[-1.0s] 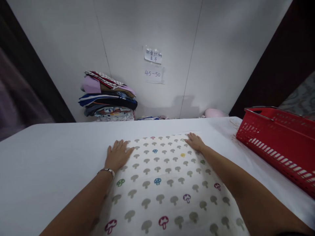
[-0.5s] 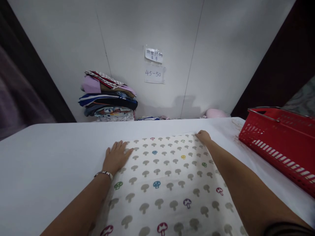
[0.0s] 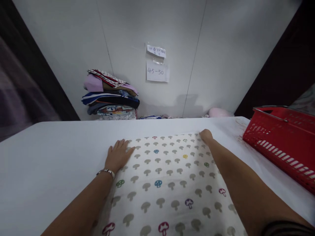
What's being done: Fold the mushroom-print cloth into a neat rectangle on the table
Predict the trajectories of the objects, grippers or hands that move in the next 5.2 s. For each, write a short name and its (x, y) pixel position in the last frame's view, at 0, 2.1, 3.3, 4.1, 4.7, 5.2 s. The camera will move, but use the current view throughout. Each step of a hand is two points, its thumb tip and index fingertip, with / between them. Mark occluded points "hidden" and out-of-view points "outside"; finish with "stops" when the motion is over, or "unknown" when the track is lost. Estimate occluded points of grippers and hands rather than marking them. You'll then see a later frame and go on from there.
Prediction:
mushroom-print cloth: (166, 174) (167, 176) (167, 176) (167, 176) (169, 176) (170, 186)
right hand: (202, 133)/(201, 134) (194, 150)/(196, 142) (245, 226)/(230, 199) outside outside outside

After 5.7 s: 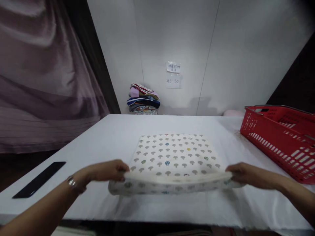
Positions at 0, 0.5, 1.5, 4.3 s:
left hand: (121, 181)/(124, 184) (144, 138)/(144, 139) (145, 136)/(145, 137) (141, 144)/(137, 142)
right hand: (232, 176)/(230, 179) (201, 137)/(199, 138) (196, 134)/(196, 134) unknown

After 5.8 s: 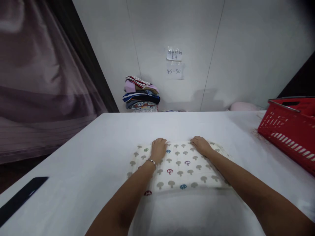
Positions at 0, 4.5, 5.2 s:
mushroom-print cloth: (180, 165) (171, 154) (174, 169)
left hand: (168, 145)/(169, 143) (131, 155)/(124, 154) (128, 181)/(119, 173)

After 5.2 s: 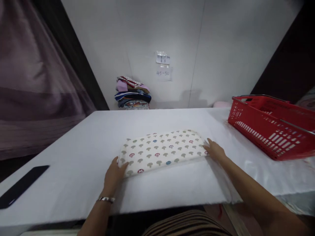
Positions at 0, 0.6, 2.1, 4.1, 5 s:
mushroom-print cloth: (163, 151) (167, 150) (169, 152) (150, 149) (151, 145)
left hand: (125, 162)/(117, 158) (155, 169)/(151, 157) (130, 127)/(127, 126) (127, 156)/(123, 145) (130, 169)/(139, 161)
right hand: (204, 146)/(206, 139) (178, 162)/(175, 151) (179, 139)/(182, 141) (169, 126)/(174, 122) (187, 137)/(189, 136)

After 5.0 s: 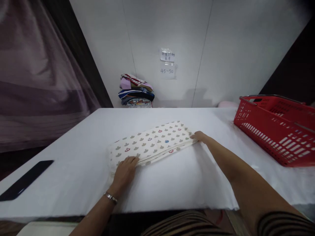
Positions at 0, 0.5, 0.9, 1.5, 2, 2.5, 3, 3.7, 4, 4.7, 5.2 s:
mushroom-print cloth: (153, 144) (158, 157) (157, 157) (156, 157) (154, 156) (154, 157) (154, 157) (152, 158) (153, 158) (154, 157) (162, 157)
left hand: (131, 167)/(140, 160) (124, 169)/(125, 163) (124, 159)/(124, 156) (124, 160)/(123, 156) (135, 177)/(136, 167) (135, 180)/(135, 169) (134, 179)/(136, 171) (132, 178)/(134, 171) (132, 179)/(135, 171) (131, 180)/(135, 172) (131, 184)/(135, 178)
right hand: (190, 137)/(192, 136) (199, 146)/(200, 148) (190, 133)/(191, 132) (192, 133)/(194, 131) (202, 155)/(203, 147) (205, 155)/(206, 153) (200, 159)/(204, 147) (197, 142)/(199, 132) (198, 148)/(199, 137) (202, 158)/(204, 146) (207, 158)/(209, 146)

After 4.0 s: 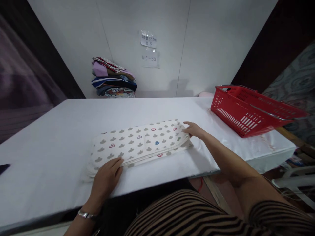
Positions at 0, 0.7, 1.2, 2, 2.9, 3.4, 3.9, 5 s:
mushroom-print cloth: (142, 145) (142, 145) (150, 144) stops
left hand: (122, 167)/(123, 161) (120, 168)/(123, 161) (121, 171)/(124, 166) (149, 160)/(150, 158) (153, 158)/(153, 158) (156, 157)/(155, 157) (159, 156)/(157, 156) (149, 160)/(153, 156)
right hand: (182, 131)/(183, 122) (186, 140)/(187, 130) (190, 139)/(191, 130) (171, 150)/(167, 150) (173, 149)/(169, 151) (174, 150)/(169, 151) (173, 149)/(169, 150) (176, 148)/(169, 147)

